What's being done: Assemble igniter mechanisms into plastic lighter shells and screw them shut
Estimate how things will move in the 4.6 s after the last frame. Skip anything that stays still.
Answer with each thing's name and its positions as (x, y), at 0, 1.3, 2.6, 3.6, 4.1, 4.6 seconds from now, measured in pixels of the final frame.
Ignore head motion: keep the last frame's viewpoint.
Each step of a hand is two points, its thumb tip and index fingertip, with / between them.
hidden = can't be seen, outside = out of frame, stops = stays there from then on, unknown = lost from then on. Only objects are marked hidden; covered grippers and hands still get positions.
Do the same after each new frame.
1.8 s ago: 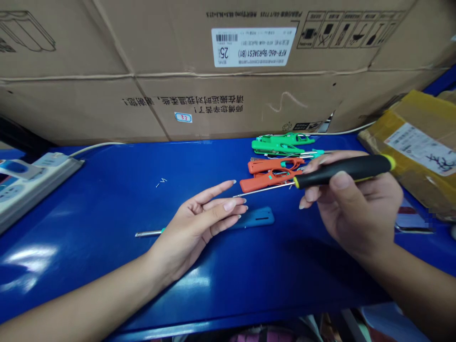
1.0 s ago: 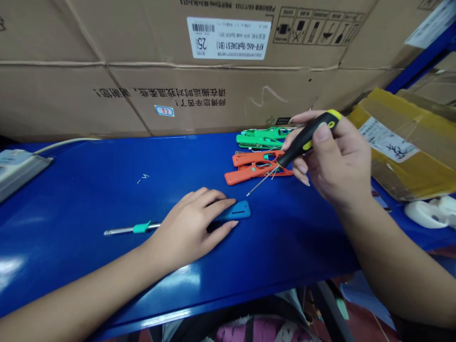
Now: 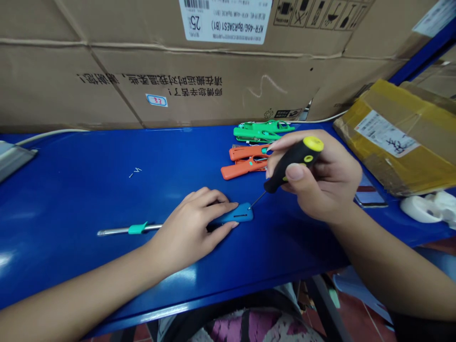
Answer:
black and yellow screwdriver: (281, 173) (266, 184) (266, 185) (274, 186) (272, 182) (272, 182)
right hand: (284, 168)/(271, 149) (264, 185)/(243, 172) (268, 191)/(254, 166) (273, 188)/(254, 171) (278, 186)/(248, 162) (274, 186)/(259, 169)

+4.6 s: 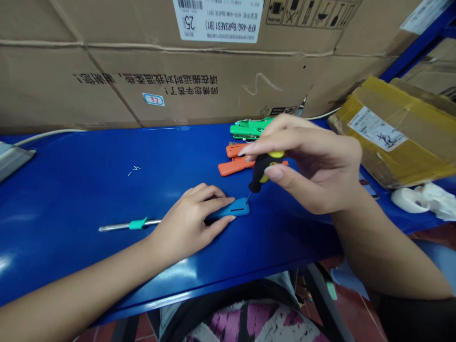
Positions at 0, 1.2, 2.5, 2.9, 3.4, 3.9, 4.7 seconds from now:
black and yellow screwdriver: (261, 171) (260, 168) (266, 170) (265, 172) (272, 173) (264, 175) (262, 171)
right hand: (263, 175)/(249, 159) (265, 167)/(233, 145) (262, 177)/(237, 147) (264, 179)/(237, 159) (262, 192)/(243, 169) (257, 189)/(235, 165) (264, 183)/(232, 152)

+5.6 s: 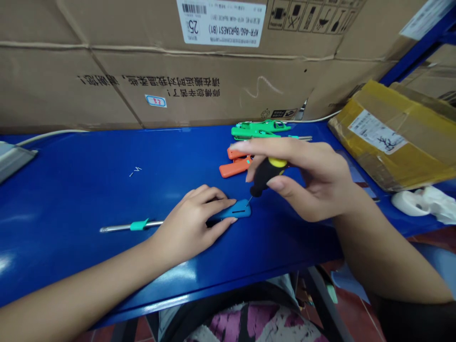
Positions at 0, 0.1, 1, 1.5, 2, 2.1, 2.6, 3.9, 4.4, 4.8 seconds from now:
black and yellow screwdriver: (264, 175) (265, 178) (265, 178) hidden hidden hidden hidden hidden (285, 153) (227, 139)
right hand: (267, 186)/(239, 152) (258, 197)/(243, 168) (257, 193)/(248, 172) (267, 205)/(249, 179) (274, 183)/(243, 170) (272, 185)/(249, 171) (265, 196)/(247, 176) (267, 193)/(249, 181) (300, 139)/(293, 123) (233, 143)/(242, 134)

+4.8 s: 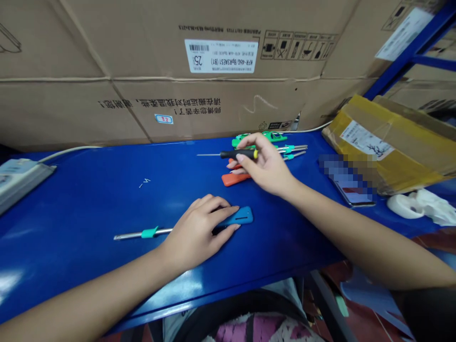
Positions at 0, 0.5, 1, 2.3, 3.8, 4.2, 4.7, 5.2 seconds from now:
black and yellow screwdriver: (229, 154) (197, 166) (191, 154) stops
blue long-neck lighter: (217, 223) (218, 223) (218, 223) (231, 178) (225, 195) stops
left hand: (236, 225)/(241, 210) (236, 226)/(240, 210) (236, 228)/(241, 210) (193, 189)/(195, 182) (213, 209)/(219, 198) (217, 215)/(206, 215) (213, 216)/(208, 217) (217, 217)/(210, 213)
right hand: (234, 156)/(242, 148) (209, 164)/(203, 163) (201, 157)/(196, 152) (260, 186)/(263, 177) (247, 199)/(257, 195) (250, 203)/(258, 198) (246, 202)/(258, 201) (252, 200)/(264, 198)

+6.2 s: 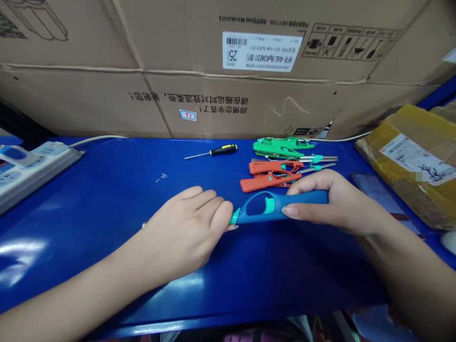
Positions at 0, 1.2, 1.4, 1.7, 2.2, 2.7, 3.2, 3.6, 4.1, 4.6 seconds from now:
blue long-neck lighter: (247, 210) (268, 217) (270, 217) (268, 211) (264, 209) (261, 208) (262, 209) (261, 207) (262, 215) (255, 217)
left hand: (234, 219)/(218, 226) (262, 233)/(258, 245) (262, 234)/(258, 246) (261, 228)/(255, 241) (258, 226)/(252, 241) (259, 222)/(250, 239) (258, 220)/(256, 241) (254, 213)/(261, 238) (264, 226)/(267, 248) (267, 224)/(263, 242)
right hand: (279, 213)/(292, 217) (276, 191)/(286, 211) (277, 202)/(289, 218) (270, 199)/(286, 214) (289, 166)/(308, 196) (266, 195)/(274, 207) (270, 189)/(276, 212) (272, 197)/(266, 198) (271, 197)/(262, 200) (265, 200)/(259, 204)

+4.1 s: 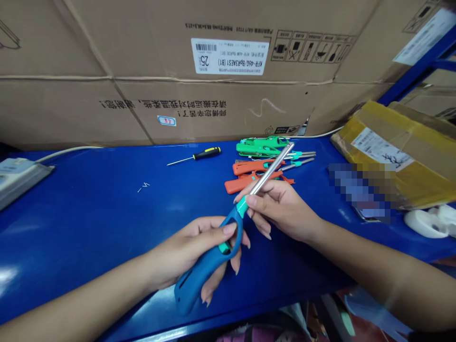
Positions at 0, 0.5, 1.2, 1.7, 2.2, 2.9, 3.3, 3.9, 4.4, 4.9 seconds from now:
blue long-neck lighter: (234, 218) (229, 221) (228, 224) (227, 226) (226, 230) (183, 195) (122, 157) (125, 152) (119, 153) (119, 153)
orange lighter shell half: (249, 181) (249, 181) (249, 181) (249, 181) (249, 181) (249, 181) (249, 181) (257, 181) (256, 183) (216, 190)
orange lighter shell with igniter: (258, 166) (258, 166) (258, 166) (258, 166) (258, 166) (258, 166) (258, 166) (258, 166) (273, 169) (280, 187)
left hand: (240, 227)/(245, 248) (243, 225)/(241, 243) (236, 214)/(243, 235) (236, 215)/(242, 238) (236, 215)/(239, 244) (192, 202)/(195, 194) (138, 159)/(138, 159) (138, 147)/(139, 141) (244, 194)/(241, 182) (201, 194)/(209, 191)
right hand: (244, 199)/(238, 203) (238, 202)/(235, 206) (237, 207)/(235, 209) (235, 206)/(234, 210) (232, 210)/(232, 213) (241, 188)/(232, 184) (256, 172)/(251, 172) (278, 180)/(270, 172) (277, 180)/(274, 178) (263, 187)/(265, 183)

